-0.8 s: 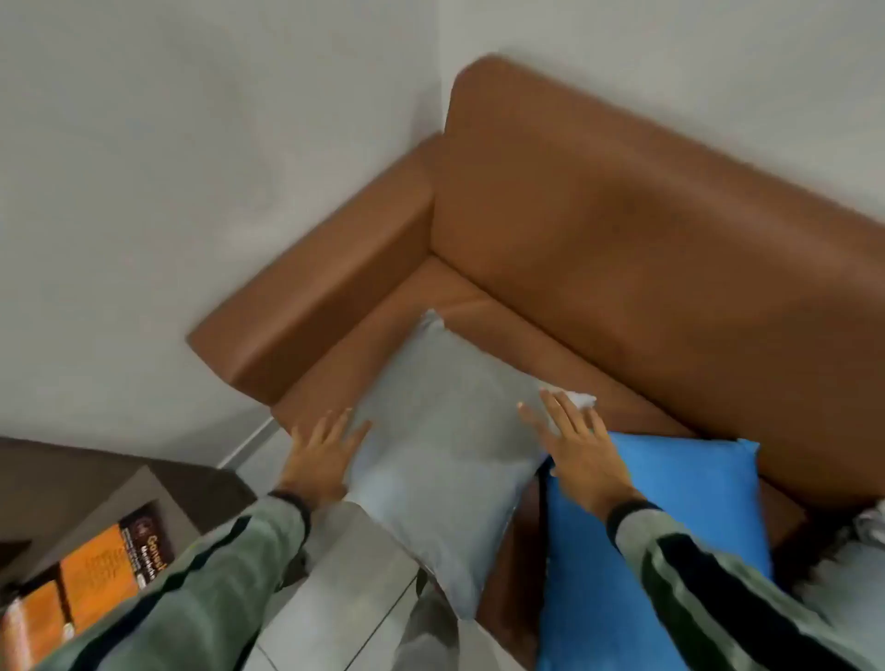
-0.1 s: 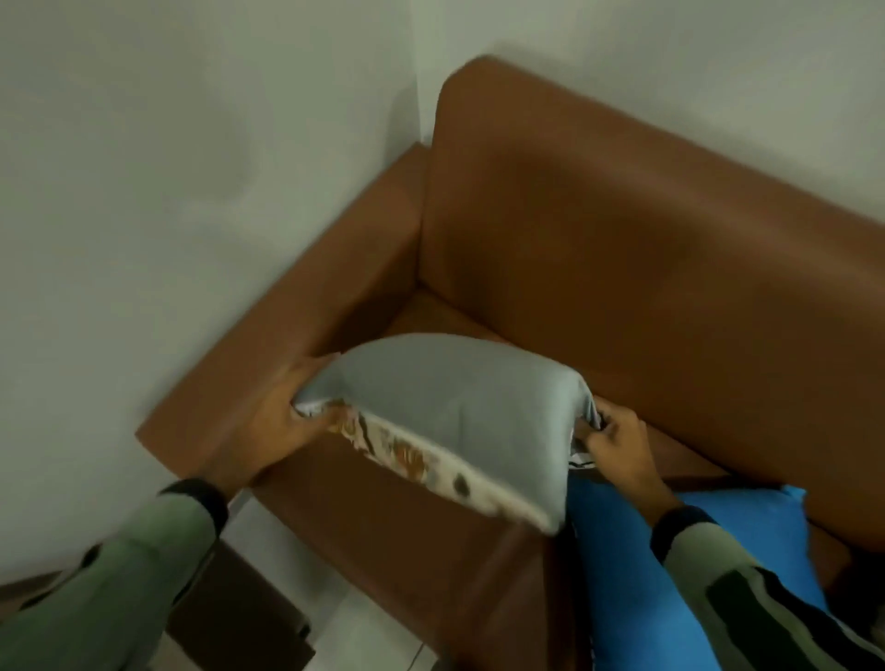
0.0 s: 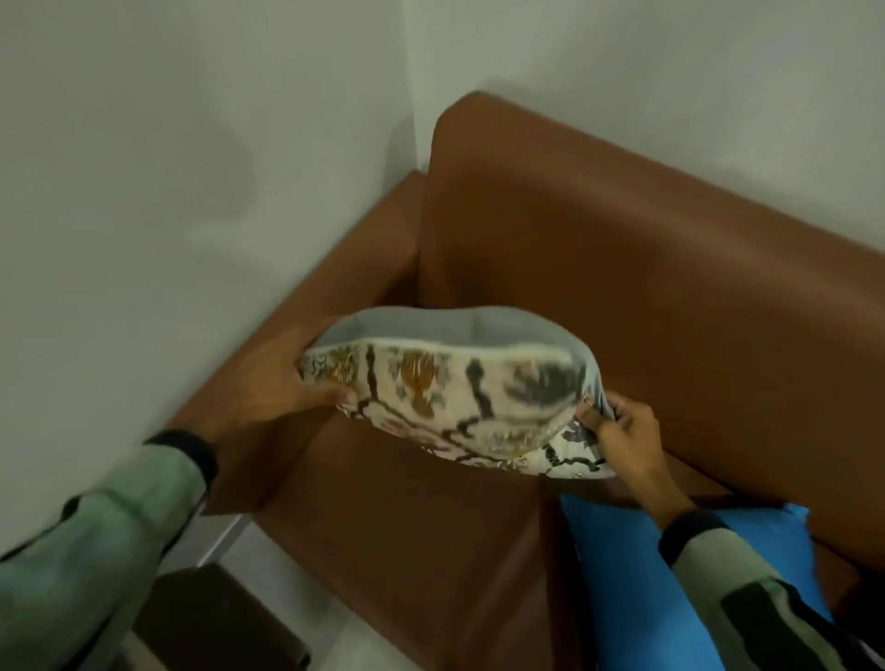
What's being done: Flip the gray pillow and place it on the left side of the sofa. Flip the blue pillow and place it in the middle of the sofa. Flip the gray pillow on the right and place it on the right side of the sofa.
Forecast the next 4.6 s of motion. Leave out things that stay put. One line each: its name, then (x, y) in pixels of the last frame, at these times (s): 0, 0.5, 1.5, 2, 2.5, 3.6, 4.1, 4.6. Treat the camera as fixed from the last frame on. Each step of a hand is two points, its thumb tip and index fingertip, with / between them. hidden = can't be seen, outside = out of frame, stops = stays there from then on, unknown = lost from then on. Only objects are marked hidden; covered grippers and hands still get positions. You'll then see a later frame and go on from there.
gray pillow with cream floral side: (456, 392) (515, 325) (493, 320) stops
blue pillow with fan-patterned side: (666, 595) (666, 595) (666, 595) (672, 654) (776, 544) (768, 468) stops
left hand: (356, 393)/(348, 314) (444, 306)/(426, 264) (567, 563)/(610, 510) (641, 622)/(619, 539) (739, 577)/(704, 490) outside outside outside
right hand: (578, 408)/(576, 415) (608, 340)/(603, 366) outside/(800, 661) outside outside outside outside outside

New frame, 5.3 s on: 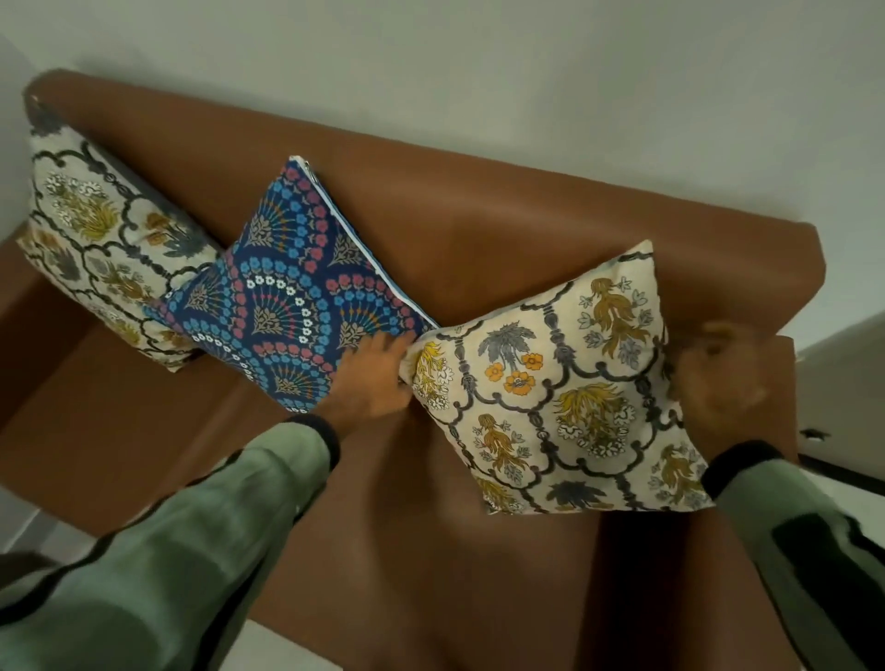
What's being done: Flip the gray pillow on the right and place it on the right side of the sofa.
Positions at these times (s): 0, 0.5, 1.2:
left hand: (411, 385)/(410, 339) (372, 370)/(401, 317) (364, 351)/(386, 314)
right hand: (699, 348)/(700, 330) (500, 391)/(520, 320) (510, 378)/(530, 325)

